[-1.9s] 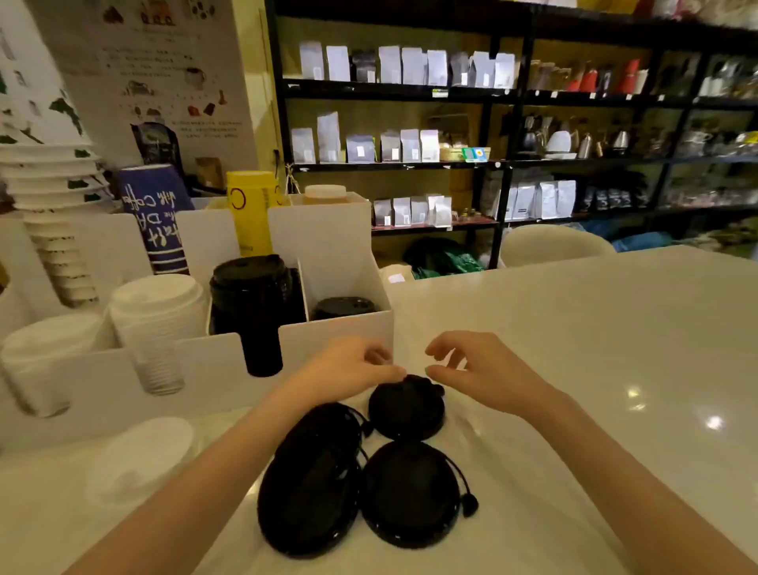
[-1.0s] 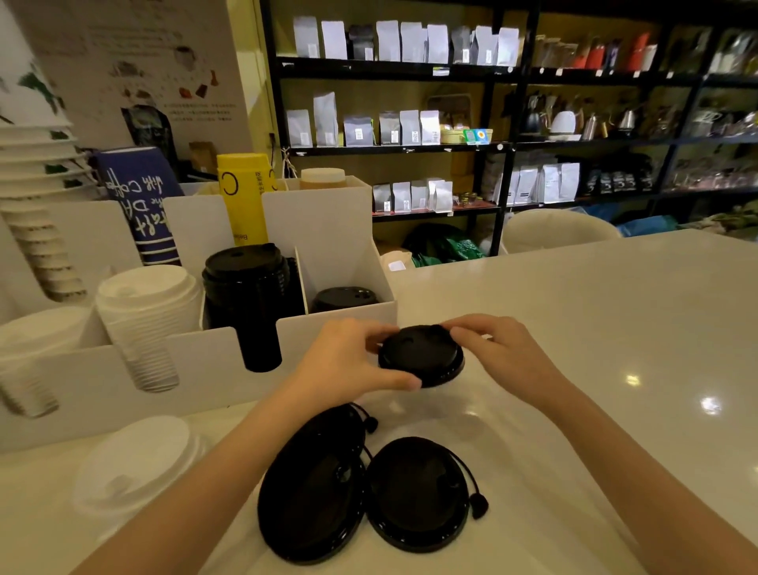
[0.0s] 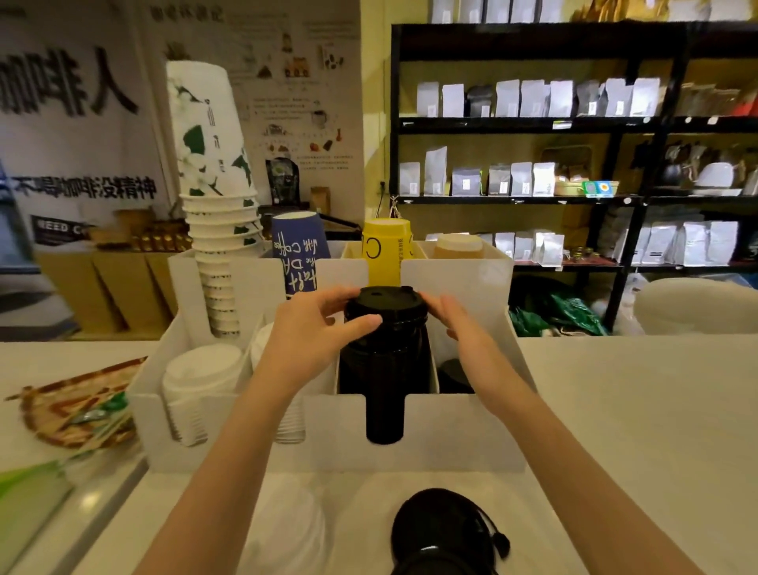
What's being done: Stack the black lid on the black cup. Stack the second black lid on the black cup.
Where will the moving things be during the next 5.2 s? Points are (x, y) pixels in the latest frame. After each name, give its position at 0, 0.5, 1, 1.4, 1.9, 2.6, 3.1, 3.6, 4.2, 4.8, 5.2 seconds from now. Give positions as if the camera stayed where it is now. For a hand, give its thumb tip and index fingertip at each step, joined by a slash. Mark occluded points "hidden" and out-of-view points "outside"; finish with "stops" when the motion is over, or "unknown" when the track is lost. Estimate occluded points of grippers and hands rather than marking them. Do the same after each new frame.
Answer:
black cup lid: (386, 303) (389, 318) (386, 319) (384, 323) (386, 323) (386, 323) (386, 323) hidden hidden hidden hidden
black cup lid: (441, 564) (441, 564) (441, 564) (441, 564) (441, 564) outside (431, 485) (392, 313) (390, 316) (391, 319) (383, 320)
left hand: (379, 315)/(367, 281) (383, 329)/(367, 300) (381, 333)/(367, 300) (385, 340)/(367, 306) (398, 373)/(384, 322) outside/(448, 561) outside/(424, 440) (421, 342)/(379, 286) (409, 329)/(384, 298) (400, 331)/(377, 297) (428, 393)/(409, 335)
right hand: (441, 290)/(417, 286) (430, 309)/(406, 299) (427, 308)/(399, 318) (428, 317)/(411, 343) (431, 399)/(432, 337) outside/(459, 561) (472, 459)/(440, 423) (442, 288)/(413, 287) (427, 303)/(399, 302) (429, 308)/(404, 305) (468, 361)/(456, 322)

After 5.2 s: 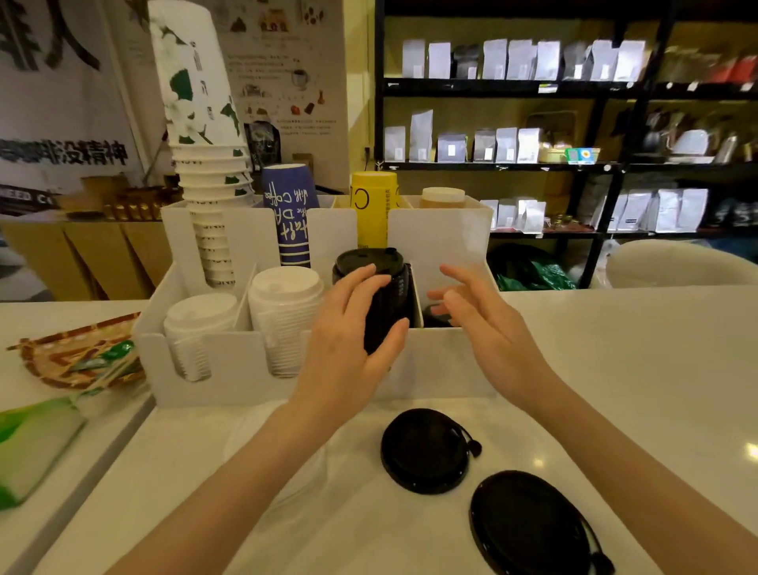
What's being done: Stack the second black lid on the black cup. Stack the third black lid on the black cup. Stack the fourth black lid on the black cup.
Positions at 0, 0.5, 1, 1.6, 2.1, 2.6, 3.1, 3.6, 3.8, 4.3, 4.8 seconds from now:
black cup lid: (424, 451) (430, 455) (431, 421) (389, 261) (369, 252) (372, 255) stops
black cup lid: (529, 529) (529, 529) (529, 529) (529, 529) (529, 529) (529, 529) (529, 529) (529, 529) (529, 529) (512, 521) (502, 502)
left hand: (411, 315)/(394, 270) (444, 492)/(427, 401) (457, 458)/(428, 376) (421, 288)/(372, 221) (395, 268)/(352, 221) (390, 268)/(359, 230) (396, 275)/(360, 238) (400, 277)/(379, 242) (446, 293)/(441, 259) outside/(549, 439) outside/(550, 465)
right hand: (446, 290)/(435, 260) (469, 399)/(460, 426) (475, 379)/(453, 403) (437, 242)/(412, 243) (411, 233)/(401, 222) (409, 240)/(388, 240) (407, 247)/(388, 234) (390, 277)/(394, 234) (443, 307)/(456, 251) (590, 508)/(572, 437) (587, 531)/(549, 496)

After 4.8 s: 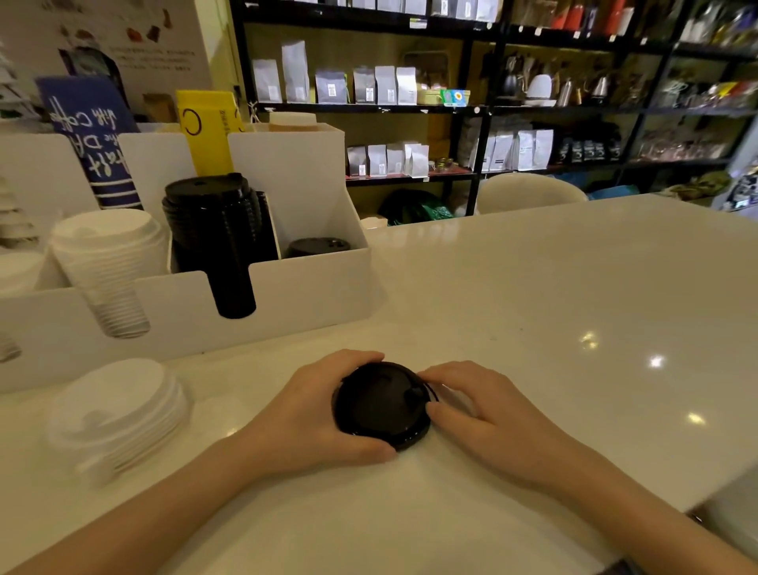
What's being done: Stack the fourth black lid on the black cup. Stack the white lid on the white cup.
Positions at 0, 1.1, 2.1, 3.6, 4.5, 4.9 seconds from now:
black cup lid: (381, 405) (233, 186) (218, 200) (214, 187) stops
small stack of white lids: (116, 413) (116, 413) (116, 413) (108, 406) outside outside
left hand: (398, 457)/(398, 356) (253, 184)/(206, 131) (228, 200)/(201, 155) (154, 450)/(75, 366) outside (3, 268)/outside
right hand: (424, 399)/(398, 382) (251, 136)/(231, 156) (248, 155)/(230, 172) (121, 379)/(118, 378) outside outside/(25, 217)

